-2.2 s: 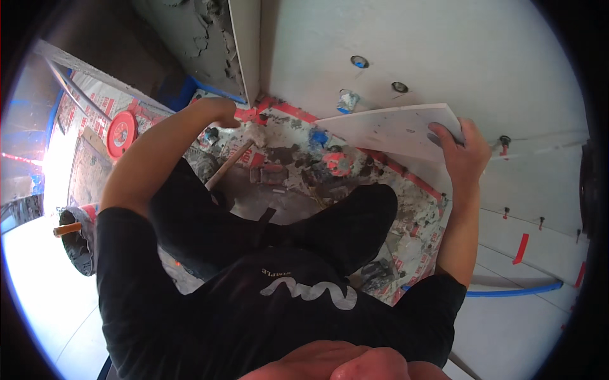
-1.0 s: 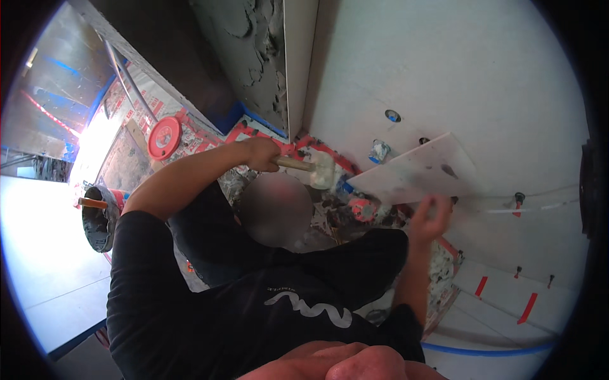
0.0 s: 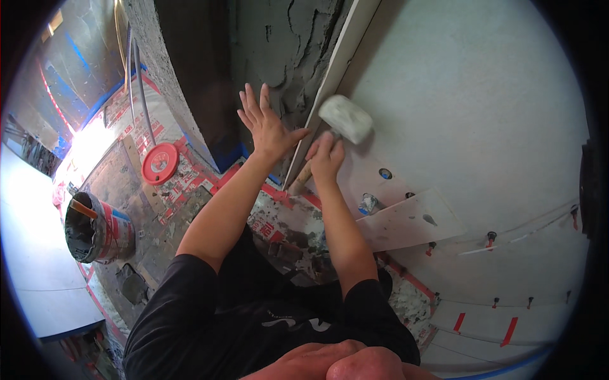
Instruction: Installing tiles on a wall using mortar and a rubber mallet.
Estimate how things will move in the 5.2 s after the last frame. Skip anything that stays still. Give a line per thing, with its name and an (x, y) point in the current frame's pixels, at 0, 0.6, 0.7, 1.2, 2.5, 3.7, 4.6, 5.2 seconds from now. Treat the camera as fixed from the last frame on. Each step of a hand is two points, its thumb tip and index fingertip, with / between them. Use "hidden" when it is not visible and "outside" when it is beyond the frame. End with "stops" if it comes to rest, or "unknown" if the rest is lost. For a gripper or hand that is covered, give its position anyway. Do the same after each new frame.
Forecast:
white rectangular tile: (409, 222) (409, 222) (409, 222) (409, 222) (409, 222) (396, 237) (381, 254) (373, 232)
white rubber mallet with wooden handle: (329, 142) (331, 136) (333, 135) (365, 93) (293, 218) hidden (282, 231) hidden
right hand: (327, 135)/(321, 144) (331, 128)/(321, 141) (334, 126)/(324, 139) (361, 80)/(348, 103) (288, 213)/(284, 215) (428, 236)/(440, 231) (470, 315)/(463, 309) (452, 287)/(445, 287)

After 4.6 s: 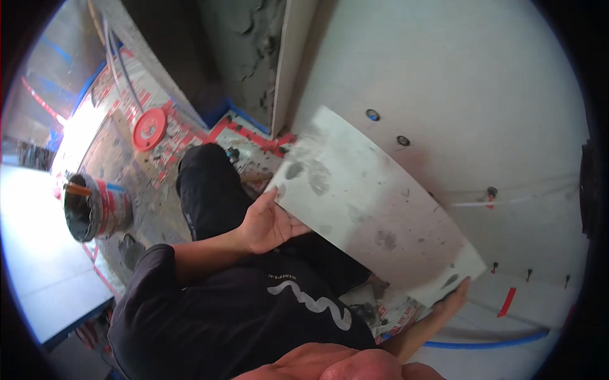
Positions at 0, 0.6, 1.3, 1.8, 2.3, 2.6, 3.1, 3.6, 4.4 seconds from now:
white rectangular tile: (373, 204) (364, 180) (368, 153) (363, 144) (357, 143) (359, 140) stops
left hand: (276, 187)/(311, 191) (269, 140)/(308, 151) (247, 108)/(294, 116) (252, 100)/(293, 105) (253, 102)/(294, 108) (254, 103)/(294, 108) (253, 104)/(294, 109) (249, 104)/(290, 107) (242, 105)/(278, 101)
right hand: (467, 280)/(461, 273) (450, 248)/(443, 246) (457, 221)/(450, 220) (456, 215)/(448, 214) (457, 216)/(449, 216) (456, 216)/(448, 217) (456, 215)/(449, 212) (453, 216)/(446, 214) (453, 217)/(446, 219)

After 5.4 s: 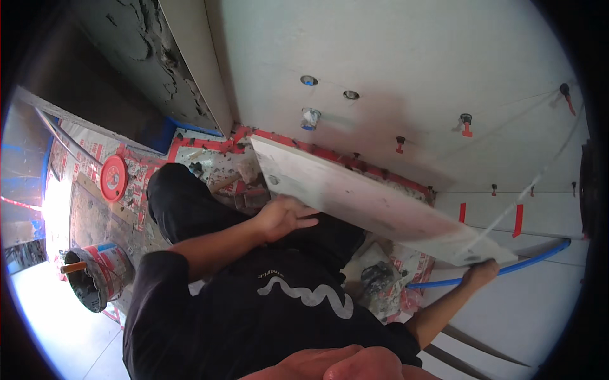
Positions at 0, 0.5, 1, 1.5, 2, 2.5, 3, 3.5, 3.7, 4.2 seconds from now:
white rectangular tile: (371, 202) (454, 209) (409, 175) (397, 171) (400, 161) stops
left hand: (299, 206)/(307, 188) (290, 222)/(280, 225) (270, 229)/(265, 220) (271, 226)/(266, 216) (243, 218)/(241, 208) (155, 243)/(135, 232) (61, 103)/(34, 113) (74, 101)/(45, 111) (78, 100)/(50, 107) (90, 113)/(64, 101)
right hand: (490, 254)/(487, 251) (532, 241)/(541, 243) (446, 169)/(462, 168) (433, 161)/(446, 156) (419, 158)/(429, 151) (268, 229)/(261, 215) (257, 215)/(255, 200) (235, 217)/(242, 211) (208, 216)/(215, 218) (103, 184)/(102, 179)

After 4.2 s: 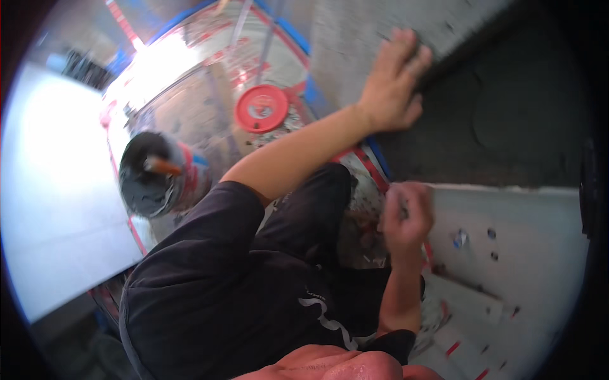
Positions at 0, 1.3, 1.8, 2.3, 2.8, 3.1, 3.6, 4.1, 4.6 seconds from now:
trowel with orange handle: (162, 166) (170, 231) (174, 237) (240, 148) (418, 200) (450, 205) (470, 192) (458, 172) (414, 134)
left hand: (413, 99)/(417, 53) (194, 259)/(188, 257) (176, 246)/(189, 248) (256, 187)/(253, 186) (435, 25)/outside (469, 39)/outside unknown
right hand: (390, 190)/(394, 187) (349, 42)/(354, 42) (340, 47)/(345, 49) (277, 193)/(289, 179) (386, 213)/(385, 215) (425, 219)/(421, 219) (461, 200)/(450, 199) (451, 173)/(441, 174) (404, 143)/(403, 151)

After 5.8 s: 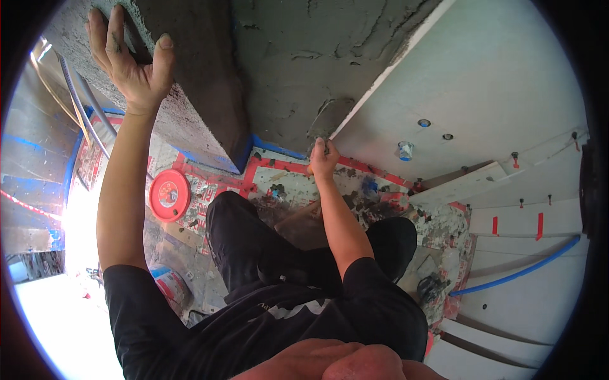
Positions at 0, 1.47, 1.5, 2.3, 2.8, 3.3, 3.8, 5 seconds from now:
trowel with orange handle: (325, 131) (300, 180) (302, 179) (304, 168) (323, 181) (294, 182) (312, 156) outside
left hand: (174, 31)/(123, 7) (166, 47)/(119, 13) (167, 45)/(120, 12) (165, 48)/(116, 15) (160, 53)/(108, 24) unknown
right hand: (319, 139)/(317, 148) (296, 197)/(298, 192) (298, 196)/(299, 190) (300, 181)/(304, 179) (311, 204)/(319, 194) (290, 200)/(292, 198) (306, 153)/(305, 158) outside

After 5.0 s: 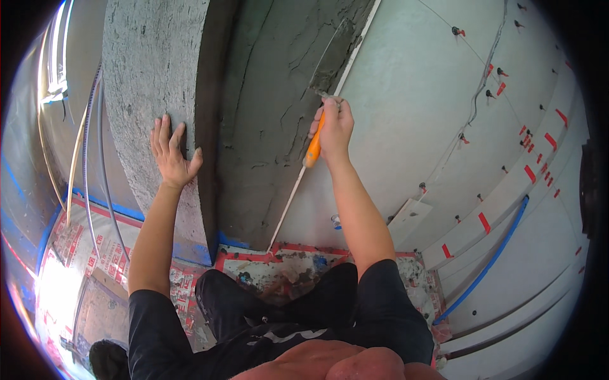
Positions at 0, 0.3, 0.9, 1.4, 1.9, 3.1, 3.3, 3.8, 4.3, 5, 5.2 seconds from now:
trowel with orange handle: (325, 93) (323, 89) (305, 84) (341, 36) (322, 39) (289, 172) (275, 205) (264, 162) (249, 284) hidden hidden
right hand: (329, 101)/(324, 103) (322, 99)/(319, 102) (294, 97)/(300, 97) (339, 30)/(338, 39) (317, 42)/(319, 54) (281, 184)/(278, 189) (266, 217)/(267, 217) (248, 177)/(252, 180) (250, 293)/(254, 296) (224, 320)/(228, 323) (226, 296)/(224, 300)

